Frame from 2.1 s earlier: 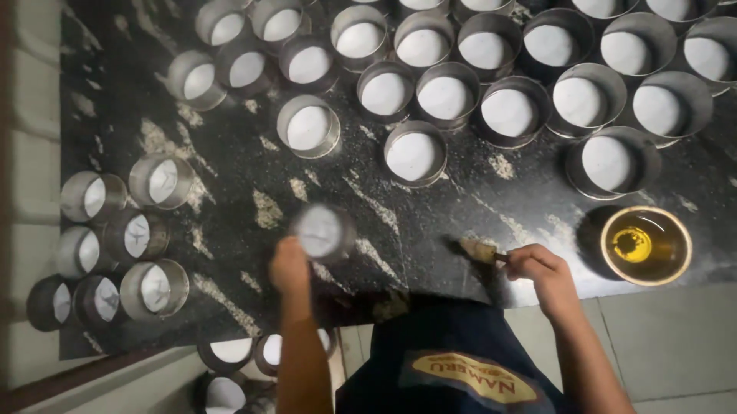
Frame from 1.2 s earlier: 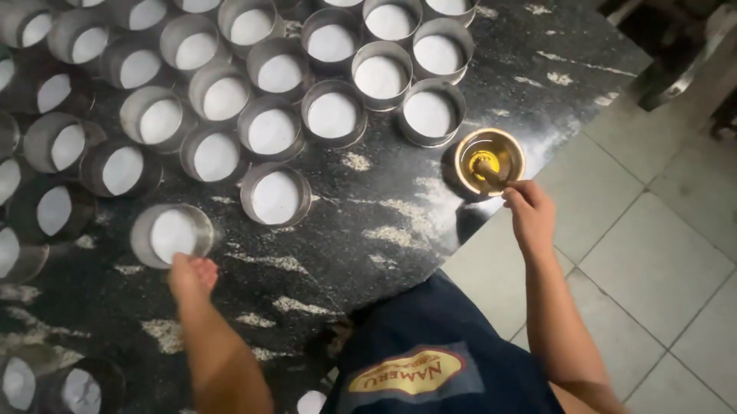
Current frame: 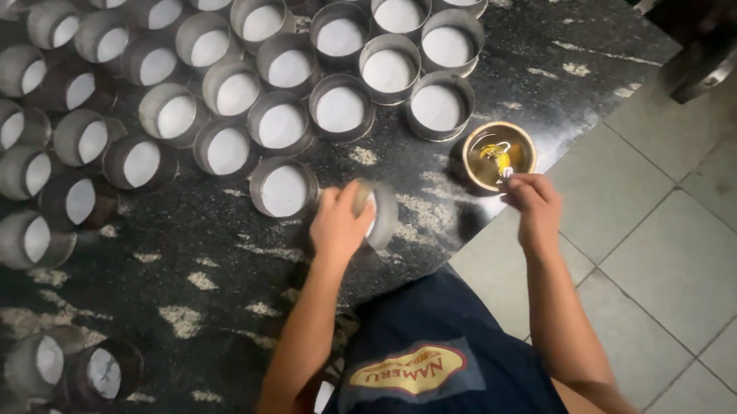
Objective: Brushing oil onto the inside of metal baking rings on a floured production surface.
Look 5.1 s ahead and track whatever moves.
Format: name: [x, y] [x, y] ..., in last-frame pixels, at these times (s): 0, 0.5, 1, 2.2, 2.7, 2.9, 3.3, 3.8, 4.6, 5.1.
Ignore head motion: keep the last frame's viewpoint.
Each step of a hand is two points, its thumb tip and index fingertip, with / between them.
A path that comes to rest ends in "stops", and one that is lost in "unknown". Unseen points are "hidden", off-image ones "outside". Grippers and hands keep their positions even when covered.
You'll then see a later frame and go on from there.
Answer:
wooden pastry brush: [504, 168] [407, 215] [392, 233] [386, 232] [365, 242] [386, 232] [419, 214] [503, 167] [504, 163] [406, 201]
silver paper-lined baking ring: [371, 215] [388, 208] [374, 217] [359, 229] [334, 237] [292, 275] [182, 352] [147, 388] stops
tarnished paper-lined baking ring: [283, 187] [283, 187] [283, 187] [283, 187] [283, 187] [283, 187] [283, 187] [283, 187] [345, 209] [379, 196]
left hand: [372, 207]/[356, 183] [398, 215]/[388, 184] [383, 220]/[368, 190] [371, 237]/[352, 206] [341, 249]/[316, 234] [277, 288]/[267, 282] [193, 370]/[195, 373] [242, 259]/[252, 256] [326, 216]/[316, 223] [389, 199]/[371, 170]
right hand: [514, 183]/[510, 178] [412, 230]/[409, 228] [400, 245]/[395, 245] [392, 247]/[388, 247] [385, 249]/[383, 250] [417, 227]/[411, 230] [451, 210]/[447, 212] [516, 187]/[519, 181] [515, 192]/[517, 185] [429, 214]/[427, 207]

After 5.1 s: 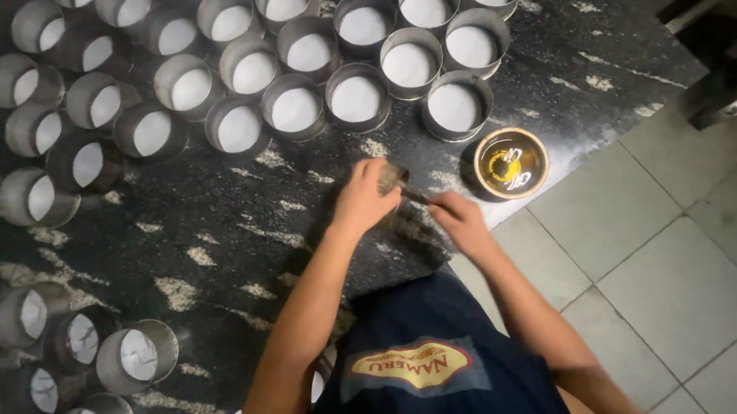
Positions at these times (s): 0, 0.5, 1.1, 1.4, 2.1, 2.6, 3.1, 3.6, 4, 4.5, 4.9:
wooden pastry brush: [412, 194] [393, 221] [394, 224] [382, 229] [373, 224] [364, 247] [384, 216] [405, 192] [487, 203] [418, 209] [440, 208]
tarnished paper-lined baking ring: [387, 186] [377, 204] [371, 214] [365, 213] [352, 221] [335, 234] [217, 323] [190, 357] stops
dark paper-lined baking ring: [86, 163] [86, 163] [86, 163] [86, 163] [86, 163] [86, 163] [86, 163] [86, 163] [86, 163] [151, 194] [201, 214]
silver paper-lined baking ring: [38, 198] [38, 198] [38, 198] [38, 198] [38, 198] [38, 198] [38, 198] [38, 198] [38, 198] [72, 193] [118, 222]
silver paper-lined baking ring: [40, 131] [40, 131] [40, 131] [40, 131] [40, 131] [40, 131] [40, 131] [40, 131] [40, 131] [91, 135] [133, 161]
dark paper-lined baking ring: [150, 132] [150, 132] [150, 132] [150, 132] [150, 132] [150, 132] [150, 132] [150, 132] [150, 132] [184, 146] [198, 155]
left hand: [395, 190]/[381, 160] [381, 222]/[360, 187] [383, 227]/[362, 193] [375, 222]/[358, 187] [356, 234]/[335, 203] [332, 250]/[306, 226] [184, 343]/[158, 345] [81, 287]/[51, 294] [66, 119]/[38, 124] [161, 142]/[131, 129] [203, 176]/[173, 171]
right hand: [434, 210]/[433, 203] [405, 223]/[403, 224] [403, 233]/[401, 231] [392, 238]/[388, 240] [381, 235]/[378, 235] [375, 247]/[373, 251] [415, 210]/[411, 208] [441, 187]/[434, 192] [523, 211]/[521, 214] [453, 219]/[449, 217] [474, 220]/[469, 218]

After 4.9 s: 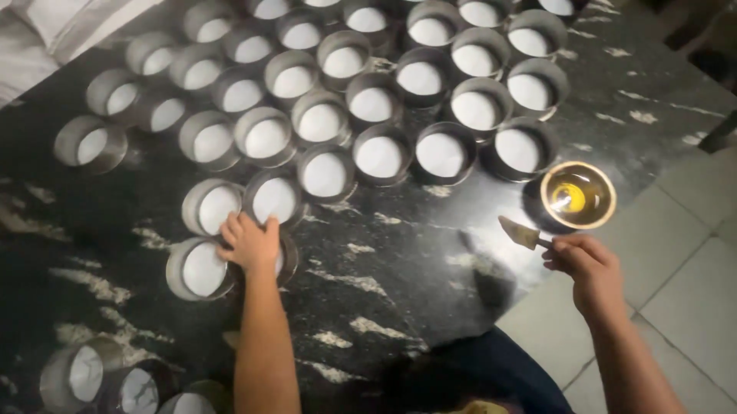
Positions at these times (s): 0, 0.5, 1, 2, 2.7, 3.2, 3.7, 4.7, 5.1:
wooden pastry brush: [524, 236] [593, 202] [602, 195] [490, 226] [487, 224] [470, 250] [466, 250] [478, 226] [499, 215]
dark paper-lined baking ring: [269, 256] [283, 274] [326, 274] [490, 203] [481, 218] [462, 228] [460, 235] [390, 285] [282, 350]
silver paper-lined baking ring: [199, 268] [217, 268] stops
dark paper-lined baking ring: [274, 199] [288, 205] stops
left hand: [274, 219]/[243, 215] [275, 290]/[251, 293] [323, 300]/[323, 309] [496, 216]/[485, 186] [483, 241]/[465, 206] [465, 236]/[446, 202] [460, 242]/[442, 215] [365, 307]/[350, 295] [268, 378]/[239, 384]
right hand: [564, 246]/[556, 244] [611, 221]/[611, 217] [621, 219]/[620, 214] [498, 235]/[492, 234] [495, 239]/[491, 238] [480, 253]/[473, 256] [472, 258]/[470, 256] [523, 219]/[515, 223] [544, 211]/[535, 215]

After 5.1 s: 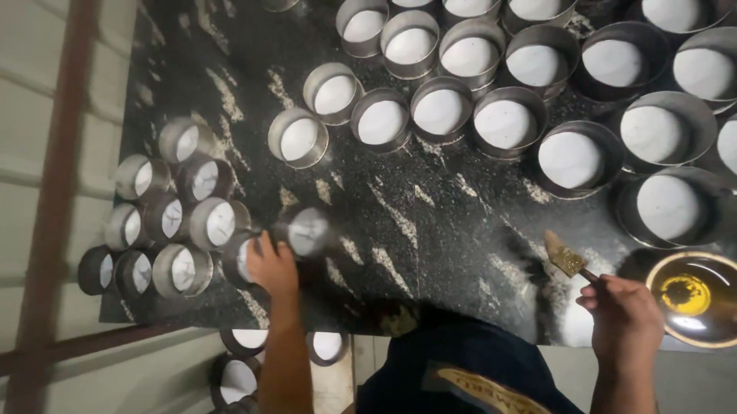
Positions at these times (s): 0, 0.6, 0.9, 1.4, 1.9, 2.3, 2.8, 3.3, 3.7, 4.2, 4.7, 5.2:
wooden pastry brush: [569, 259] [668, 311] [681, 312] [679, 317] [693, 310] [526, 274] [539, 267] [537, 262] [548, 254] [528, 262] [508, 270] [577, 281]
dark paper-lined baking ring: [304, 231] [274, 224] stops
silver paper-lined baking ring: [297, 138] [296, 137] [315, 157] [440, 237] [540, 242] [569, 252] [544, 250] [539, 248] [559, 242] [548, 245] [517, 245] [349, 205]
left hand: [284, 243]/[263, 231] [285, 156]/[307, 167] [306, 176]/[317, 188] [401, 229]/[393, 235] [523, 231]/[527, 198] [566, 256]/[574, 224] [528, 263]/[532, 223] [526, 260]/[521, 218] [527, 264]/[534, 222] [522, 256]/[529, 212] [493, 241]/[485, 210] [321, 220]/[321, 215]
right hand: [621, 288]/[608, 286] [687, 329]/[681, 327] [682, 346]/[686, 343] [687, 350]/[691, 346] [688, 345]/[693, 340] [536, 289]/[540, 282] [533, 284]/[538, 278] [535, 284]/[530, 281] [545, 266]/[546, 262] [529, 272]/[524, 273] [522, 276]/[522, 274] [623, 307]/[613, 300]

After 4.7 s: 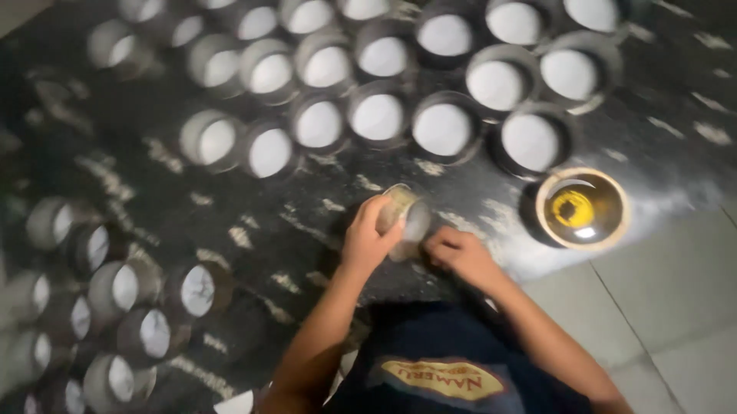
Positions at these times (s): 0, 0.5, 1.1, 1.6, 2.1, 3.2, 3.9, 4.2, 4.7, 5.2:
wooden pastry brush: [427, 243] [485, 229] [573, 228] [569, 225] [601, 220] [464, 220] [465, 226] [451, 237] [445, 238] [451, 240]
silver paper-lined baking ring: [404, 221] [266, 239] [189, 217] stops
silver paper-lined baking ring: [212, 139] [212, 139] [212, 139] [181, 136] [329, 192] [457, 212] [450, 208] [438, 225] [432, 222] [436, 214]
left hand: [400, 222]/[383, 197] [251, 263]/[248, 258] [211, 177]/[232, 181] [190, 159]/[208, 165] [284, 193]/[282, 192] [455, 213]/[451, 181] [437, 236]/[435, 200] [436, 229]/[425, 194] [431, 240]/[413, 210] [430, 242]/[417, 207]
right hand: [439, 243]/[440, 241] [526, 236]/[518, 233] [596, 253]/[595, 250] [576, 250]/[580, 242] [599, 256]/[607, 249] [462, 236]/[462, 233] [465, 239]/[466, 237] [451, 251]/[455, 246] [454, 250]/[455, 247] [461, 246]/[461, 245]

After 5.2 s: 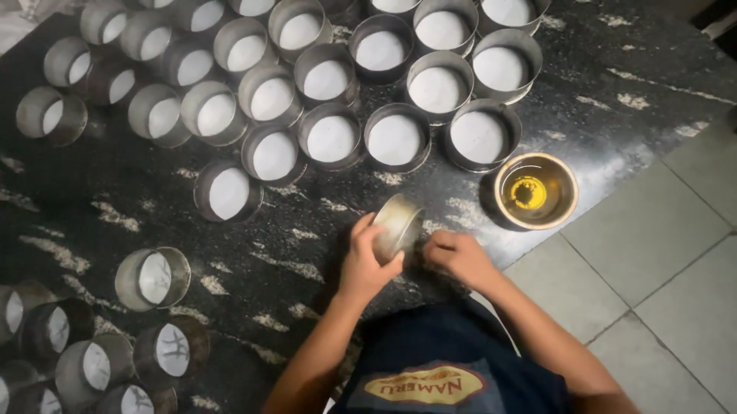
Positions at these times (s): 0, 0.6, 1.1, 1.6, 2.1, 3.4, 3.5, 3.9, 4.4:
wooden pastry brush: [421, 245] [415, 251] [419, 250] [438, 222] [459, 221] [538, 197] [535, 207] [531, 206] [445, 223]
dark paper-lined baking ring: [172, 348] [172, 348] [172, 348] [155, 334] [109, 307] [124, 299] stops
silver paper-lined baking ring: [396, 228] [391, 237] [302, 283] [223, 316] [179, 288] stops
dark paper-lined baking ring: [228, 191] [228, 191] [228, 191] [228, 191] [228, 191] [328, 253] [349, 244] [404, 216] [426, 210]
left hand: [401, 252]/[381, 221] [396, 264]/[369, 231] [286, 287]/[281, 281] [202, 331]/[185, 326] [145, 298]/[127, 303] [296, 260]/[296, 268] [319, 248]/[311, 248] [396, 210]/[383, 180] [436, 207]/[426, 179]
right hand: [431, 249]/[432, 248] [426, 254]/[426, 253] [455, 247]/[448, 249] [477, 222]/[471, 224] [495, 226]/[488, 227] [559, 233]/[563, 228] [549, 236]/[554, 229] [549, 239]/[553, 234] [457, 240]/[459, 233]

